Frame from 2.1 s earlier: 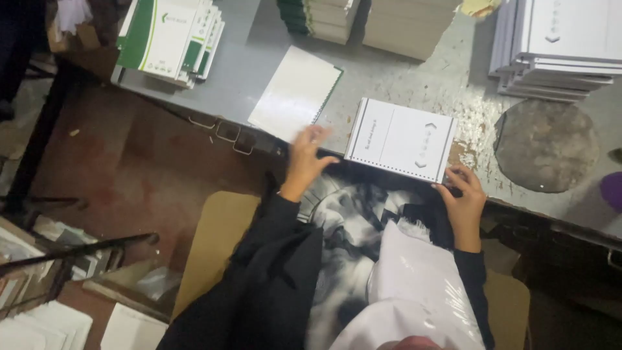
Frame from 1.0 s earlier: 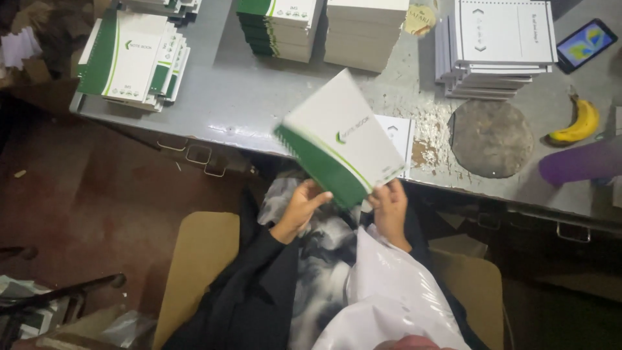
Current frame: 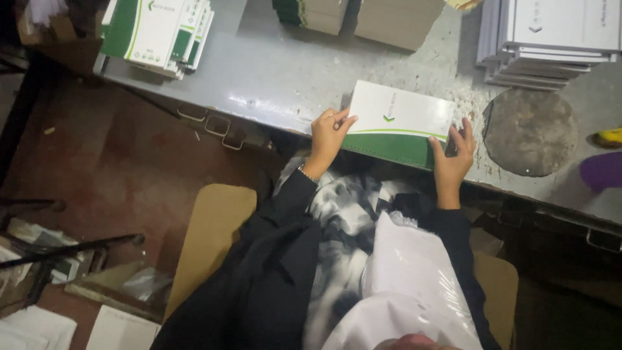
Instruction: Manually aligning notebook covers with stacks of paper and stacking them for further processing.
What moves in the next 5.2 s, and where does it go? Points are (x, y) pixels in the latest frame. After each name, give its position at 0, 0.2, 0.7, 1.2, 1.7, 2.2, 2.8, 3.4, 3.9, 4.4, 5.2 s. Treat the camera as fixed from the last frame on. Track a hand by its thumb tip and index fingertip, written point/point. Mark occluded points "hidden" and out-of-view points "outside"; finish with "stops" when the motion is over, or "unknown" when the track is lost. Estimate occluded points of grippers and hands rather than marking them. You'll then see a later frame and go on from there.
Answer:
green and white notebook cover: (398, 123) (400, 125) (399, 127) (399, 127) (399, 128) (397, 128) (391, 129) (369, 158) (345, 147) (163, 28) (137, 19)
left hand: (356, 119)/(350, 108) (356, 119)/(350, 108) (357, 121)/(350, 112) (355, 121)/(349, 113) (356, 122)/(350, 113) (328, 143)/(340, 161) (351, 145)/(355, 153) (327, 173)/(328, 182) (292, 160)/(287, 152) (109, 46)/(103, 43) (92, 30)/(91, 28)
right hand: (430, 139)/(448, 127) (428, 138)/(448, 129) (426, 139)/(447, 130) (425, 141)/(447, 133) (426, 141)/(448, 132) (462, 177)/(443, 178) (431, 175)/(411, 177) (407, 179)/(405, 177) (379, 169)/(386, 161) (201, 44)/(210, 40) (181, 24)/(191, 31)

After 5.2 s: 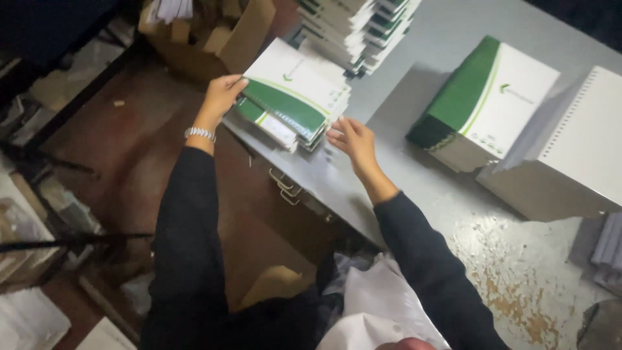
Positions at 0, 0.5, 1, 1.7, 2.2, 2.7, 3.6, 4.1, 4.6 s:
green and white notebook cover: (498, 95) (506, 101) (468, 271) (466, 280) (429, 241) (408, 210) stops
plain white punched back cover: (595, 136) (595, 136) (595, 136) (621, 142) outside (510, 322) (528, 331) stops
left hand: (247, 80)/(245, 76) outside outside (437, 312)/(454, 310) (409, 284)/(428, 275) (401, 271)/(411, 240) (469, 309)/(487, 275) (466, 311)/(484, 277) (482, 287)/(500, 294)
right hand: (340, 117)/(339, 118) (488, 149)/(488, 141) (569, 306)/(544, 311) (575, 195)/(584, 173) outside outside outside outside outside

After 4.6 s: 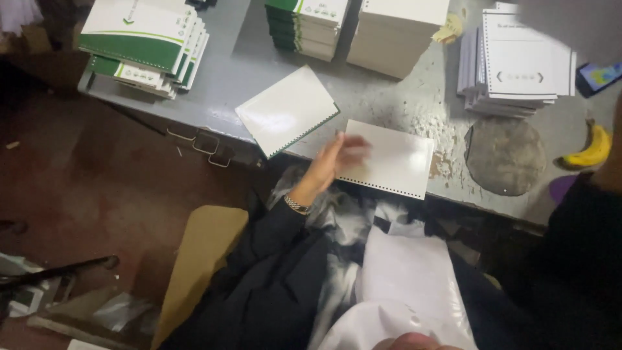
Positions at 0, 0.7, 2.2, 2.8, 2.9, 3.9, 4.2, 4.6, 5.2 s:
block of punched printed pages: (573, 24) (380, 192) (391, 157) (389, 162) stops
left hand: (343, 132)/(366, 136) (340, 175)/(340, 160) (353, 157)/(346, 143) (351, 161)/(344, 148) (349, 160)/(343, 147) (340, 160)/(346, 147) stops
right hand: (578, 71)/(586, 64) (434, 189)/(425, 172) (418, 180)/(431, 171) (418, 184)/(432, 173) (418, 184)/(431, 173) (430, 181)/(434, 175) (430, 181)/(433, 174) (430, 182)/(432, 175) (429, 187)/(435, 178)

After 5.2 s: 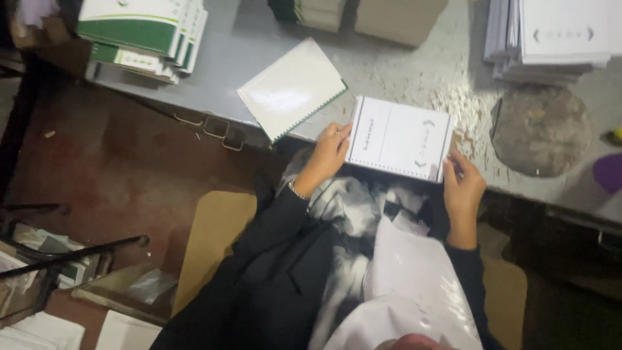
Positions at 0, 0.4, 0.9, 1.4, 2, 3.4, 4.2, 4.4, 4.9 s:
green and white notebook cover: (293, 89) (293, 89) (293, 89) (293, 89) (293, 89) (296, 88) (321, 113) (369, 133) (405, 123)
block of punched printed pages: (400, 138) (398, 137) (412, 124) (412, 118) (412, 115) (424, 132) stops
left hand: (347, 141)/(353, 126) (355, 179)/(348, 142) (350, 161)/(348, 133) (352, 159)/(348, 133) (352, 159)/(347, 134) (315, 154)/(293, 106) (322, 158)/(316, 148) (340, 165)/(332, 153) (353, 126)/(349, 117)
right hand: (447, 164)/(454, 154) (430, 192)/(464, 155) (428, 179)/(456, 150) (431, 175)/(443, 159) (430, 174)/(442, 158) (429, 175)/(453, 151) (371, 192)/(379, 163) (405, 172)/(419, 156) (443, 141)/(464, 128)

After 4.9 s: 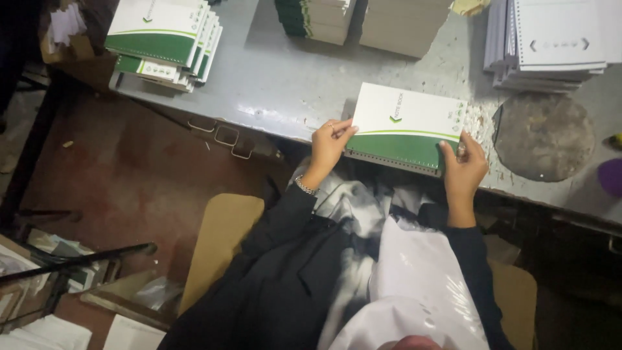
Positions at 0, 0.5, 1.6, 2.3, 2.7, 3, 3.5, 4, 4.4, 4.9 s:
green and white notebook cover: (406, 126) (402, 130) (401, 131) (401, 134) (400, 135) (401, 132) (399, 132) (400, 134) (398, 137) (382, 156)
left hand: (356, 129)/(353, 121) (354, 135)/(352, 124) (354, 135)/(352, 126) (355, 138)/(352, 129) (355, 139)/(352, 129) (345, 141)/(340, 147) (352, 150)/(356, 160) (352, 151)/(355, 161) (351, 157)/(352, 166) (335, 175)/(336, 184)
right hand: (444, 144)/(464, 131) (429, 151)/(450, 137) (429, 150)/(450, 136) (429, 153)/(451, 138) (429, 152)/(453, 138) (438, 150)/(467, 131) (402, 173)/(403, 154) (403, 172)/(402, 156) (405, 175)/(410, 157) (418, 179)/(416, 181)

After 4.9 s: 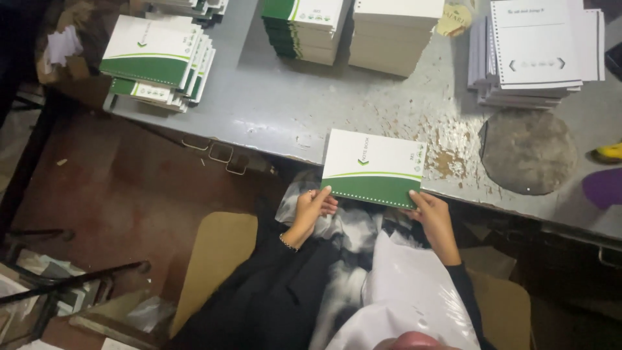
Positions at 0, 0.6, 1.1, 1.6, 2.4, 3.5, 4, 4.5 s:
green and white notebook cover: (374, 168) (377, 175) (394, 146) (391, 157) (391, 155) (368, 167) (368, 169) (369, 163)
left hand: (329, 188)/(331, 197) (334, 184)/(334, 179) (339, 154)/(338, 144) (341, 156)/(341, 146) (341, 161)/(341, 150) (334, 182)/(331, 168) stops
right hand: (410, 190)/(409, 192) (410, 199)/(413, 193) (427, 169)/(430, 165) (429, 170)/(429, 163) (428, 172)/(428, 165) (481, 192)/(495, 175) (523, 200)/(565, 187) (511, 195)/(591, 198)

